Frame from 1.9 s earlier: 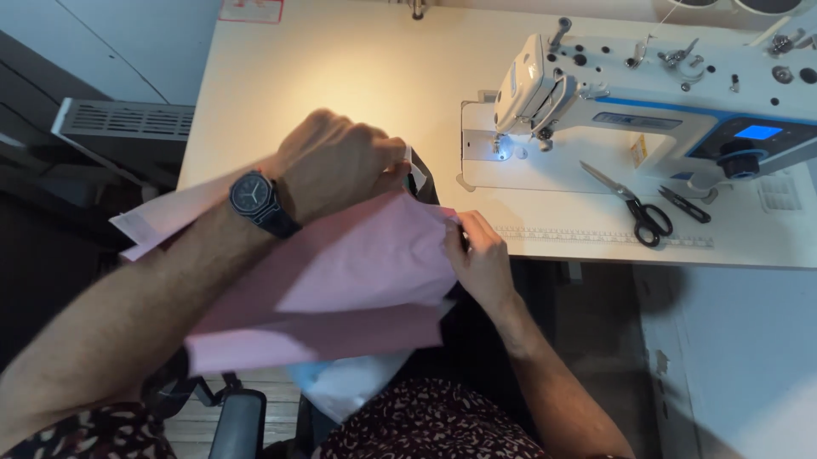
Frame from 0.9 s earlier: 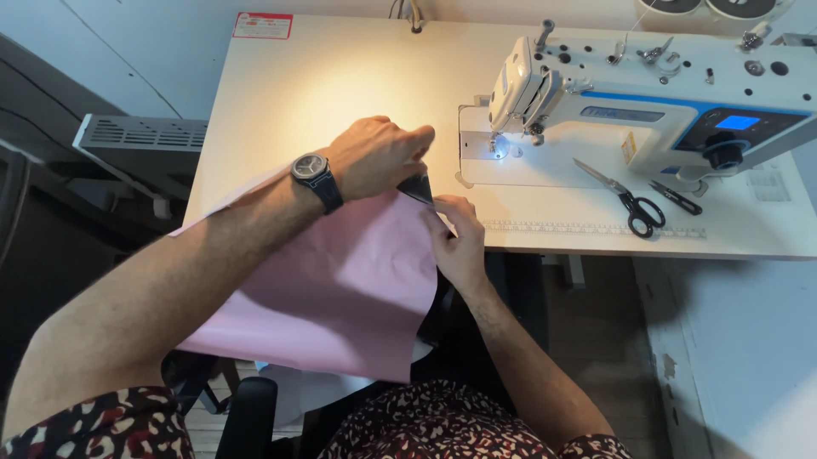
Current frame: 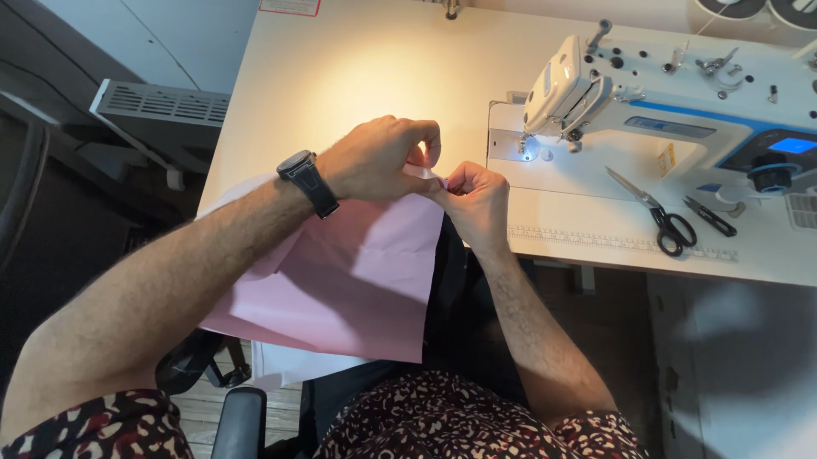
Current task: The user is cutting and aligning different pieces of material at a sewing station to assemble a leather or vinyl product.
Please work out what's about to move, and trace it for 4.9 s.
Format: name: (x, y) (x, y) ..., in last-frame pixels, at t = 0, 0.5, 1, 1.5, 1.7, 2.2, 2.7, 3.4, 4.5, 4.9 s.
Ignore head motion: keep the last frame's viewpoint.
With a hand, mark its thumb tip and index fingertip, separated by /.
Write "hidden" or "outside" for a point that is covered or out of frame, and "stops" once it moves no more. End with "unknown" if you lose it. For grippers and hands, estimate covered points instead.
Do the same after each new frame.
pink, blue, white and black fabric panels: (345, 268) (337, 268) (338, 276) (345, 283) (344, 278) (326, 271) (333, 261) (336, 246) (362, 300) (373, 335)
left hand: (438, 190)/(425, 161) (403, 169)/(403, 148) (409, 187)/(412, 174) (400, 188)/(410, 183) (389, 177)/(397, 175) (350, 157)/(366, 141) (342, 156)/(366, 134) (333, 121)/(352, 103) (401, 183)/(419, 169) (430, 215)/(441, 205)
right hand: (426, 182)/(450, 196) (409, 210)/(421, 206) (420, 216)/(420, 213) (418, 224)/(424, 221) (403, 249)/(423, 230) (394, 237)/(407, 209) (426, 204)/(425, 188) (408, 218)/(414, 219) (448, 274)/(438, 269) (449, 286)/(448, 273)

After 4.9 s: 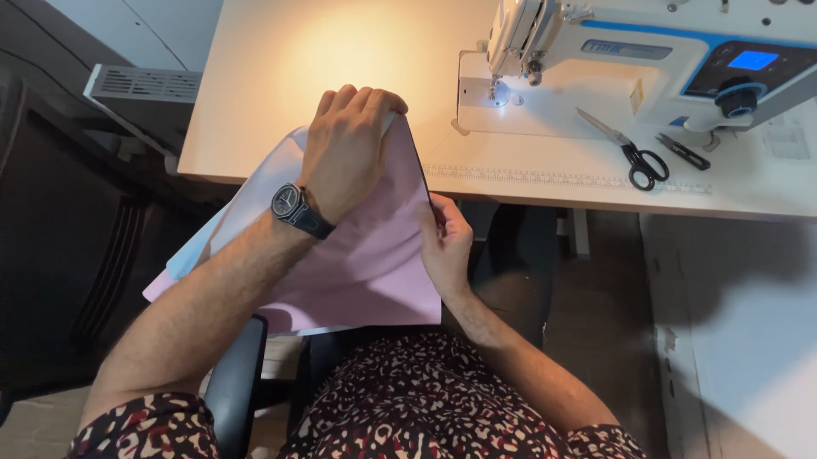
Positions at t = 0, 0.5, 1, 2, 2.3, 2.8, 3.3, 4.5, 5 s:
pink, blue, white and black fabric panels: (345, 249) (354, 259) (363, 252) (343, 197) (374, 218) (387, 222) (390, 219) (422, 227) (452, 267)
left hand: (385, 122)/(393, 111) (393, 138)/(405, 126) (415, 144)/(422, 118) (411, 75)/(433, 45) (457, 116)/(477, 82) (460, 128)/(484, 111) (461, 121)/(478, 101) (483, 144)/(488, 150) (524, 195)/(530, 167)
right hand: (419, 210)/(418, 199) (426, 215)/(422, 221) (435, 221)/(427, 227) (415, 154)/(408, 161) (451, 183)/(444, 184) (454, 191)/(448, 195) (455, 181)/(448, 189) (490, 205)/(489, 204) (512, 190)/(511, 188)

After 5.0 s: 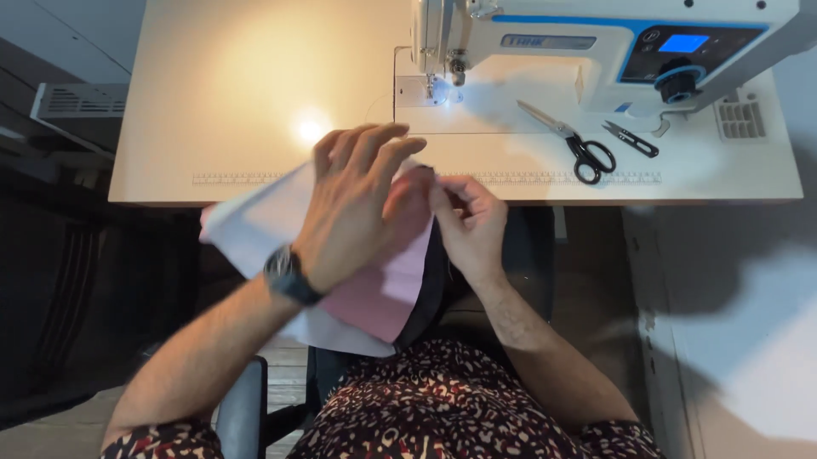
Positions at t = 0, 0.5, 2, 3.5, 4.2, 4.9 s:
pink, blue, white and black fabric panels: (364, 274) (398, 230) (412, 447) (227, 363) (255, 409) (283, 419)
left hand: (418, 196)/(420, 166) (433, 396)/(411, 325) (446, 401)/(375, 379) (55, 296)/(6, 239) (247, 418)/(230, 352) (280, 423)/(272, 377)
right hand: (437, 184)/(436, 181) (556, 115)/(548, 135) (464, 445)/(449, 418) (231, 207)/(215, 194) (295, 368)/(277, 350) (310, 397)/(292, 372)

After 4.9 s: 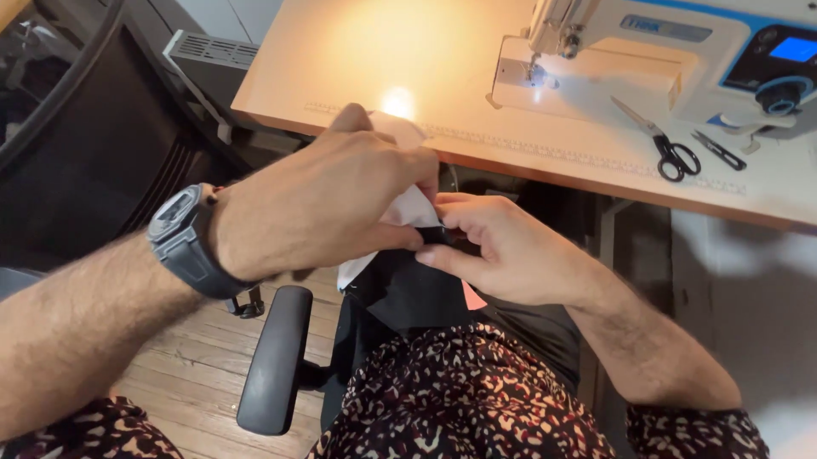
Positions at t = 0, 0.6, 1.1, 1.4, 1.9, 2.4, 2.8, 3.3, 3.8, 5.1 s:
pink, blue, white and black fabric panels: (406, 261) (402, 278) (402, 281) (399, 280) (501, 288) (507, 303) (511, 298) (509, 296) (506, 299) (424, 263)
left hand: (416, 250)/(425, 203) (401, 259)/(407, 224) (407, 259)/(405, 241) (391, 270)/(394, 240) (424, 296)/(420, 285) (437, 330)/(431, 320) (439, 330)/(432, 321) (438, 321)/(431, 325) (433, 332)/(429, 328) (356, 155)/(355, 147)
right hand: (425, 259)/(411, 237) (435, 271)/(428, 266) (430, 276)/(431, 258) (437, 283)/(440, 265) (514, 317)/(521, 303) (510, 348)/(505, 335) (507, 352)/(502, 335) (503, 356)/(503, 343) (504, 357)/(503, 343) (436, 234)/(429, 213)

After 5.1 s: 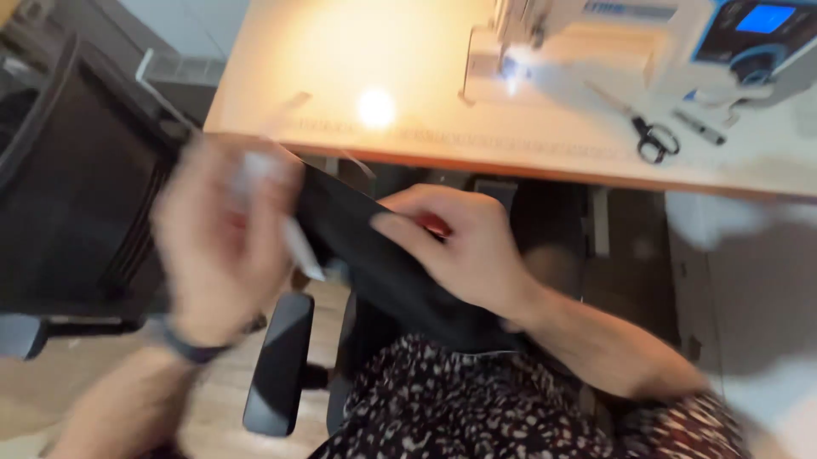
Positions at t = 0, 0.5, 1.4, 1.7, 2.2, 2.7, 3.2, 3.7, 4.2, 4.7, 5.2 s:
pink, blue, white and black fabric panels: (370, 255) (355, 163) (382, 125) (392, 109) (394, 105) (395, 105) (392, 110) (396, 109) (397, 109) (393, 114) (389, 130)
left hand: (277, 161)/(275, 152) (444, 85)/(441, 85) (464, 72)/(458, 50) (469, 62)/(453, 50) (471, 66)/(459, 47) (470, 67)/(470, 43) (472, 66)/(465, 45) (478, 64)/(469, 63) (456, 82)/(474, 55) (455, 88)/(471, 56) (451, 89)/(472, 61)
right hand: (381, 224)/(373, 204) (434, 144)/(438, 146) (466, 127)/(468, 120) (471, 111)/(470, 100) (469, 115)/(469, 101) (473, 113)/(472, 104) (474, 114)/(473, 97) (470, 118)/(468, 86) (470, 114)/(469, 93) (484, 114)/(483, 103) (467, 169)/(460, 179)

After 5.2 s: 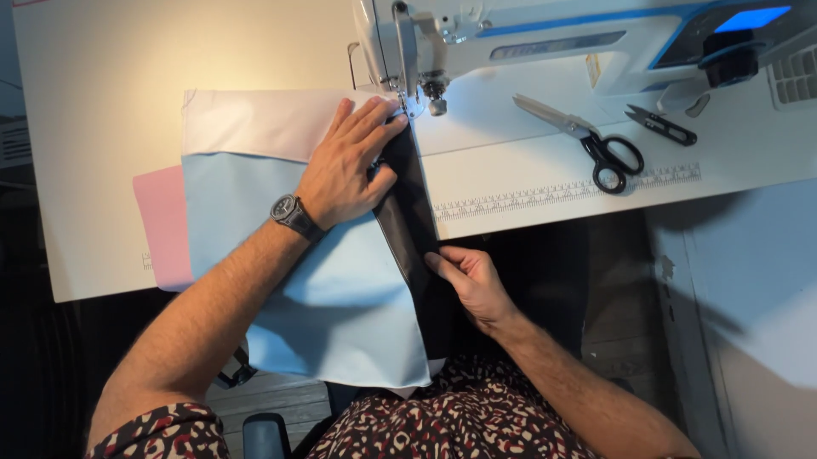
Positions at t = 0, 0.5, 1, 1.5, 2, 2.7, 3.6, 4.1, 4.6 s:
pink, blue, white and black fabric panels: (319, 252) (322, 249) (320, 240) (317, 232) (313, 235) (315, 238) (341, 251) stops
left hand: (383, 170)/(402, 118) (386, 170)/(403, 122) (385, 166)/(404, 121) (378, 162)/(397, 117) (379, 161)/(392, 119) (387, 143)/(390, 117) (396, 120)/(392, 92) (396, 119)/(386, 134) (400, 119)/(384, 130)
right hand: (431, 259)/(425, 273) (432, 260)/(424, 275) (427, 192)/(418, 199) (400, 135)/(416, 165) (406, 128)/(408, 141) (409, 131)/(413, 137) (413, 141)/(415, 140) stops

